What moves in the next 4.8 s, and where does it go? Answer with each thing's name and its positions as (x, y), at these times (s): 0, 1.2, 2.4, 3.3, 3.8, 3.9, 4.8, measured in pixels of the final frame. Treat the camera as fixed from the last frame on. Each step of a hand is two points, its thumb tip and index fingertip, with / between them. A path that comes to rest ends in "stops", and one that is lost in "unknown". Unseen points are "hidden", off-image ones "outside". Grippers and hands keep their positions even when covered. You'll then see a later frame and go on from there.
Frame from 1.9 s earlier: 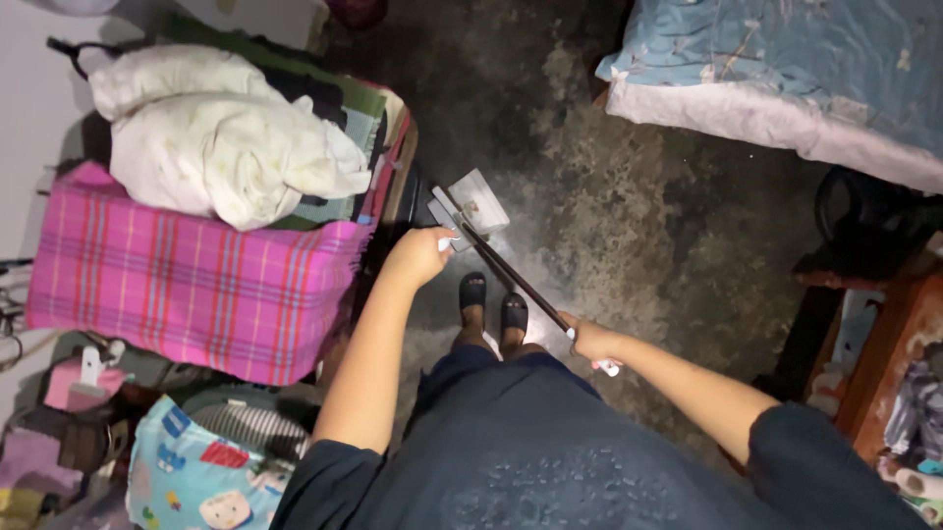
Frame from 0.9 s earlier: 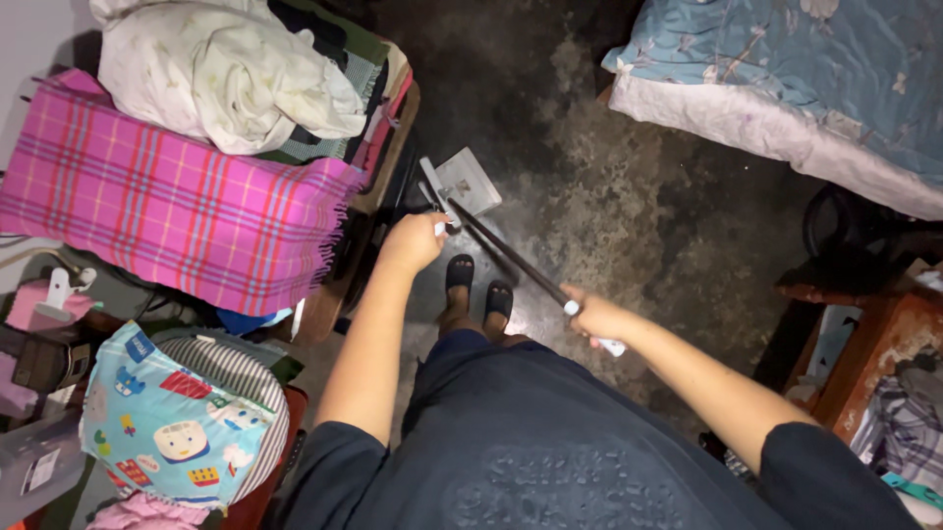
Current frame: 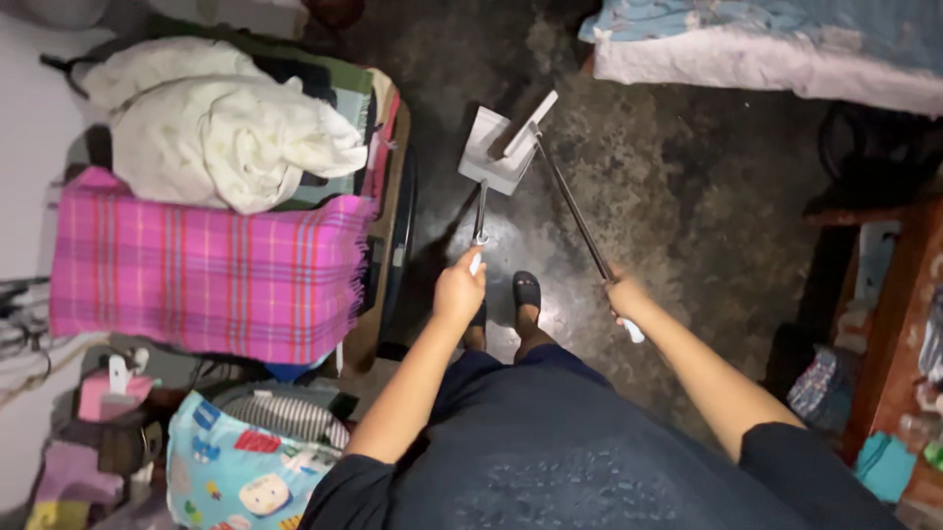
white long-handled dustpan: (495, 153) (516, 157) (517, 158) (516, 158) (520, 160) (520, 158) (525, 169)
broom with metal pole and white head: (572, 209) (552, 315) (561, 259) (579, 212) (556, 281) (554, 301) (587, 251)
left hand: (486, 266)/(481, 248) (490, 289)/(488, 272) (505, 290)/(503, 269) (495, 294)/(494, 272) (504, 287)/(502, 266) (506, 282)/(504, 262) (475, 231)/(474, 220)
right hand: (604, 283)/(601, 267) (589, 371)/(591, 364) (612, 325)/(595, 308) (619, 288)/(604, 270) (602, 346)/(588, 324) (598, 363)/(584, 336) (666, 315)/(646, 302)

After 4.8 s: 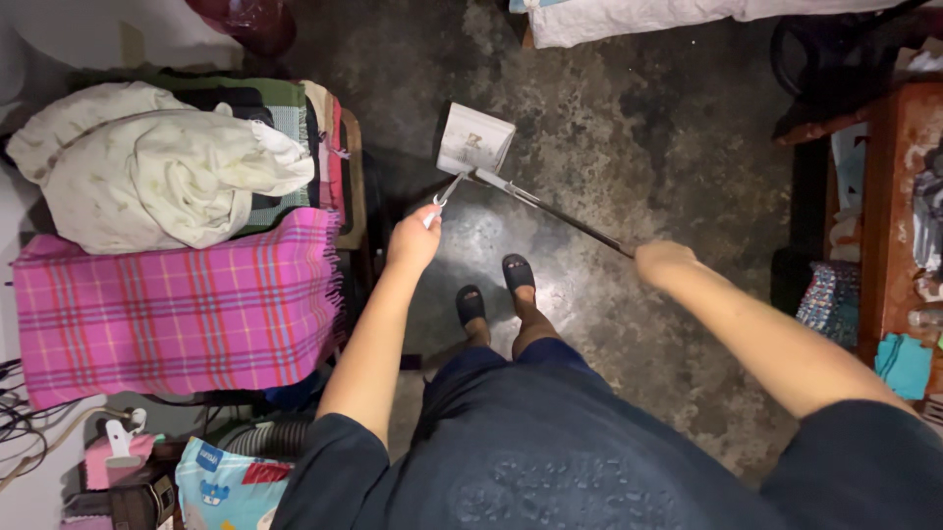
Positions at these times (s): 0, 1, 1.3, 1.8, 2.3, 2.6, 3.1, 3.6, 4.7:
white long-handled dustpan: (474, 146) (471, 143) (473, 144) (451, 108) (430, 77) (443, 100) (513, 146) (476, 164) (476, 164)
broom with metal pole and white head: (557, 215) (558, 252) (541, 303) (514, 302) (502, 247) (539, 166) (613, 250) (686, 298) (790, 212)
left hand: (439, 218)/(436, 207) (463, 235)/(458, 222) (463, 231)/(459, 218) (427, 177)/(422, 166) (412, 198)/(407, 177) (426, 206)/(421, 188) (494, 161)/(489, 148) (608, 186)/(612, 157) (744, 196)/(745, 194)
right hand: (647, 260)/(626, 253) (619, 306)/(610, 285) (602, 344)/(590, 324) (580, 356)/(556, 325) (555, 280)/(540, 268) (576, 208)/(574, 213) (631, 324)/(635, 308) (667, 355)/(670, 346) (727, 211)/(713, 220)

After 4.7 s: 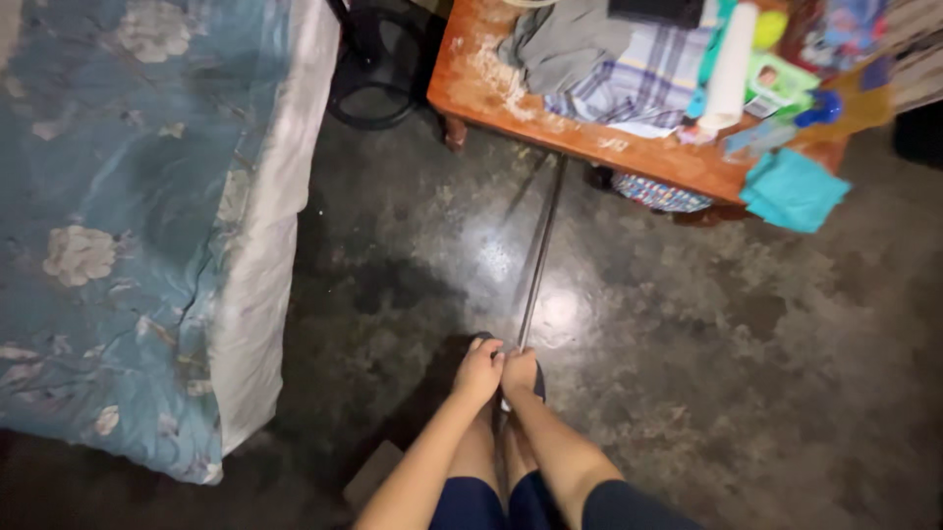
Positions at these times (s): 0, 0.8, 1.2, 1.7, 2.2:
broom with metal pole and white head: (542, 247) (524, 223) (543, 305) (564, 263) (458, 366)
left hand: (502, 353)/(500, 343) (491, 342)/(492, 337) (515, 378)/(517, 373) (487, 419)/(488, 411) (457, 445)/(457, 433)
right hand: (515, 338)/(521, 344) (511, 284)/(520, 289) (570, 399)/(580, 411) (634, 353)/(624, 322) (554, 407)/(529, 377)

